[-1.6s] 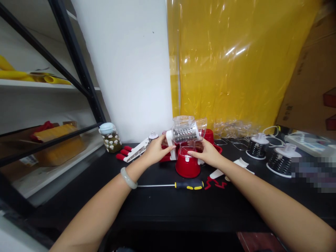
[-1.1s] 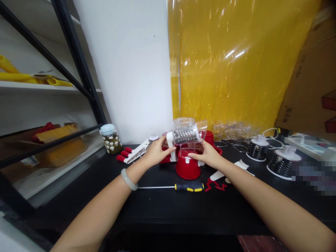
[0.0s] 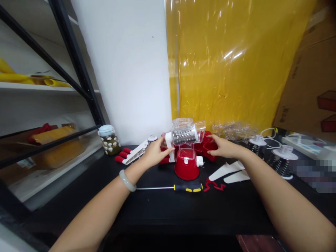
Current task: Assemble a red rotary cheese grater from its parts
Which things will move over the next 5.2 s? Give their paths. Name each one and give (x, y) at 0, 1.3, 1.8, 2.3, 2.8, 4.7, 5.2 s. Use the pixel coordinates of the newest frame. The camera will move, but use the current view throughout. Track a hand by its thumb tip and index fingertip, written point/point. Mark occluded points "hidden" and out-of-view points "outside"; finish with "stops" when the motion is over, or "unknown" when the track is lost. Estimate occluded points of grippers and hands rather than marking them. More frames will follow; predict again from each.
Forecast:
clear grater housing with steel drum and crank: (184, 136) (185, 136) (184, 136) (184, 136) (184, 136) (175, 135) (177, 139)
red rectangular food pusher: (211, 152) (211, 148) (211, 148) (210, 148) (210, 148) (222, 155) (217, 160)
left hand: (174, 149)/(172, 139) (174, 149)/(172, 139) (174, 149)/(172, 139) (174, 149)/(171, 140) (174, 149)/(171, 139) (163, 128)/(167, 141) (168, 130)/(170, 139)
right hand: (208, 152)/(205, 139) (213, 137)/(203, 140) (212, 137)/(204, 139) (211, 136)/(204, 140) (209, 134)/(203, 141) (209, 146)/(211, 148) (212, 146)/(212, 147)

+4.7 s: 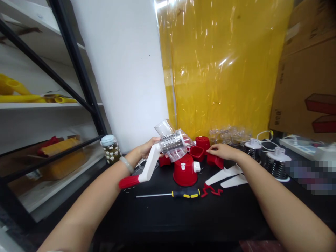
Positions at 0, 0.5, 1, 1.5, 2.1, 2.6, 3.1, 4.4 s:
clear grater housing with steel drum and crank: (172, 143) (174, 146) (182, 145) (184, 147) stops
left hand: (160, 137)/(165, 149) (165, 138)/(168, 146) (175, 138)/(176, 142) (178, 141)/(181, 148) (179, 141)/(182, 148) (180, 142)/(181, 150) (177, 149)/(183, 146) (174, 155)/(173, 142)
right hand: (206, 151)/(208, 154) (209, 152)/(209, 152) (195, 144)/(191, 131) (189, 155)/(194, 140) (189, 157)/(195, 142) (191, 159)/(196, 143) (191, 157)/(195, 142) (196, 152)/(195, 141)

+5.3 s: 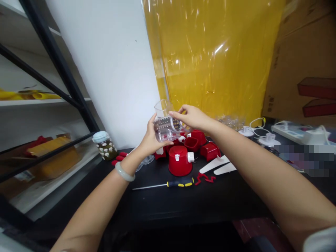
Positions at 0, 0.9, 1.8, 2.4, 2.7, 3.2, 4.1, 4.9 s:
clear grater housing with steel drum and crank: (167, 126) (154, 122) (159, 124) (179, 141) stops
left hand: (172, 144)/(155, 113) (135, 128)/(146, 111) unknown
right hand: (167, 114)/(178, 117) (160, 116)/(157, 112) (172, 123)/(167, 122) (187, 150)/(181, 139) (187, 152)/(181, 139) (188, 154)/(182, 141) (187, 153)/(184, 150) (187, 151)/(187, 151)

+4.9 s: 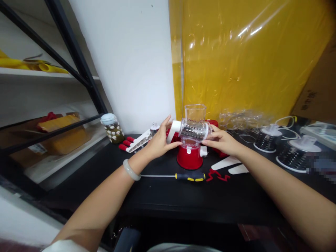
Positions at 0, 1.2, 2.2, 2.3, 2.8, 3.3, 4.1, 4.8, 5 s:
left hand: (181, 144)/(171, 116) (178, 139)/(174, 120) (188, 145)/(184, 118) (188, 145)/(183, 119) (188, 143)/(180, 121) (189, 141)/(178, 121) (187, 143)/(176, 122) (188, 144)/(177, 122) (184, 145)/(176, 124)
right hand: (202, 143)/(200, 143) (203, 143)/(199, 132) (203, 115)/(193, 120) (204, 114)/(192, 120) (198, 122)/(195, 122) (198, 139)/(198, 135) (190, 149)/(192, 136) (191, 149)/(194, 139) (190, 150)/(195, 139)

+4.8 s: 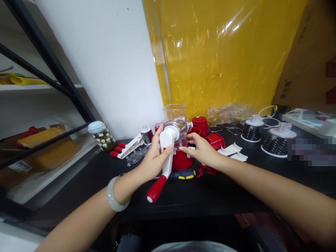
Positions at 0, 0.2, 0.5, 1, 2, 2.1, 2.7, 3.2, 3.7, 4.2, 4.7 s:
left hand: (172, 145)/(162, 124) (169, 146)/(162, 126) (178, 143)/(166, 125) (181, 135)/(167, 126) (180, 136)/(165, 128) (180, 137)/(165, 128) (180, 137)/(165, 130) (180, 137)/(165, 131) (182, 138)/(167, 130) (181, 140)/(166, 130) (178, 142)/(164, 130)
right hand: (179, 149)/(183, 139) (178, 149)/(183, 138) (178, 150)/(182, 139) (178, 150)/(181, 141) (178, 152)/(182, 140) (178, 152)/(181, 140) (179, 151)/(181, 140) (175, 151)/(180, 140) (176, 152)/(181, 141) (176, 153)/(183, 143) (172, 153)/(183, 141)

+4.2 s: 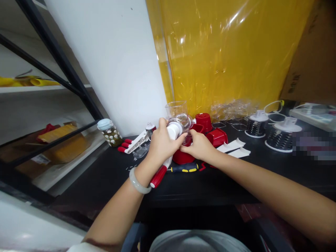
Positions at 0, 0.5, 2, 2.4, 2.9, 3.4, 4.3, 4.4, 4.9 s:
clear grater housing with steel drum and crank: (179, 125) (181, 124) (152, 116) (162, 122) (172, 121) (177, 120) (180, 118) (179, 119) (178, 122)
red grater base with white knob: (183, 155) (183, 155) (180, 141) (176, 148) stops
left hand: (185, 134)/(170, 125) (182, 136)/(168, 125) (140, 120)/(148, 118) (153, 130)/(147, 123) (165, 131)/(157, 118) (170, 131)/(163, 116) unknown
right hand: (179, 147)/(186, 138) (176, 147)/(186, 136) (174, 144)/(177, 128) (170, 150)/(174, 135) (173, 148)/(175, 136) (179, 128)/(183, 108) (179, 125)/(186, 111) (179, 126)/(185, 112) (178, 129)/(185, 115)

